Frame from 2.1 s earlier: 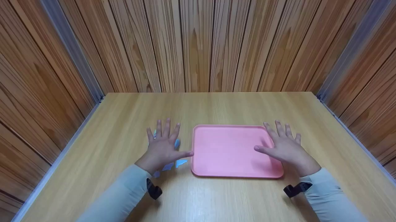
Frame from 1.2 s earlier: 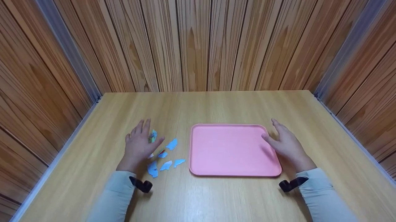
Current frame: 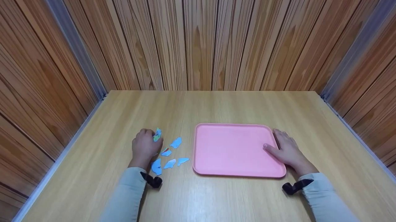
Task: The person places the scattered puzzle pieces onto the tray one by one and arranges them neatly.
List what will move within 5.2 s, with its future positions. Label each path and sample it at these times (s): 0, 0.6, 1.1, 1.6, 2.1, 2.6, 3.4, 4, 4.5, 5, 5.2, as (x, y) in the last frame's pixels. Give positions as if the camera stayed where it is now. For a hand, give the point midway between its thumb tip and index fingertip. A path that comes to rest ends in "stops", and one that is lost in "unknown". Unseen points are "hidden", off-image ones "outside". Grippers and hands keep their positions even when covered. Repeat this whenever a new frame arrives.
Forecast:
blue and green puzzle piece: (157, 134) (158, 134) (160, 132) (173, 130) (187, 129) (194, 129) (210, 131) (214, 132) stops
left hand: (161, 138) (161, 137) (163, 137) (175, 134) (190, 132) (197, 131) (212, 133) stops

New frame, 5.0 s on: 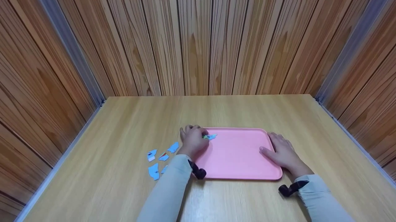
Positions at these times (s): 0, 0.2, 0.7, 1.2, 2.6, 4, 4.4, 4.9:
blue, black and white puzzle piece: (152, 155) (152, 155) (152, 155) (152, 155) (152, 155) (155, 147) (166, 143) (187, 139)
left hand: (210, 138) (210, 137) (206, 130) (190, 129) (155, 150) (159, 145) (169, 140) (190, 136)

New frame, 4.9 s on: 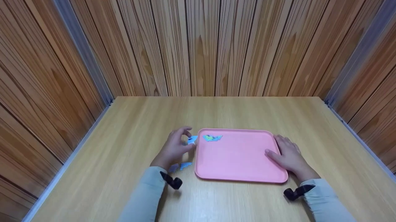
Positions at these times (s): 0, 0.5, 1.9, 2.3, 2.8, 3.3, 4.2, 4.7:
blue, black and white puzzle piece: (192, 140) (208, 139) (229, 140) stops
left hand: (196, 137) (213, 136) (233, 139) (233, 138) (233, 137) (222, 130) (175, 144) (164, 155)

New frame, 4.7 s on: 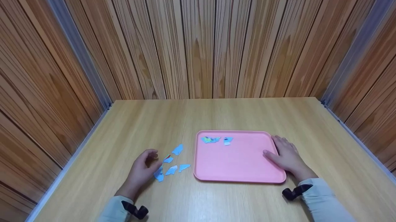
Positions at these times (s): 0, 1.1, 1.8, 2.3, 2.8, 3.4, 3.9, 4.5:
large blue puzzle piece: (159, 175) (152, 167) (153, 157) (152, 152) (153, 152) (158, 148) (168, 142) (188, 136)
left hand: (163, 157) (161, 167) (160, 156) (157, 148) (156, 148) (161, 144) (172, 137) (191, 130)

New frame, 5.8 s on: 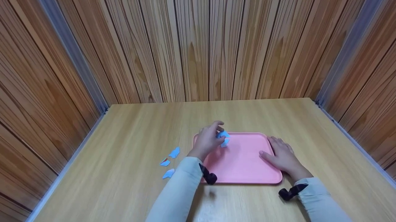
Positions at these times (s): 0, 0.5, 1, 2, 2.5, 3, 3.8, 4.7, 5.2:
large blue puzzle piece: (223, 135) (238, 139) (242, 145) stops
left hand: (227, 131) (242, 135) (245, 142) (241, 133) (221, 126) (217, 131) (236, 140) (226, 133) (198, 137)

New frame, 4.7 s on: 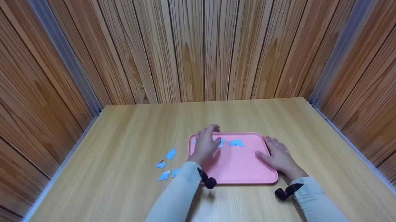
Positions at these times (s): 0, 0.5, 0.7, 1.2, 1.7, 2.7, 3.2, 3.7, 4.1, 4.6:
tapered blue puzzle piece: (171, 154) (171, 154) (171, 154) (171, 154) (171, 153) (174, 155) (186, 150) (199, 150) (205, 151) (204, 153)
left hand: (222, 133) (194, 138) (185, 144) (175, 150) (172, 152) (177, 151) (190, 145) (204, 146) (209, 148) (208, 150)

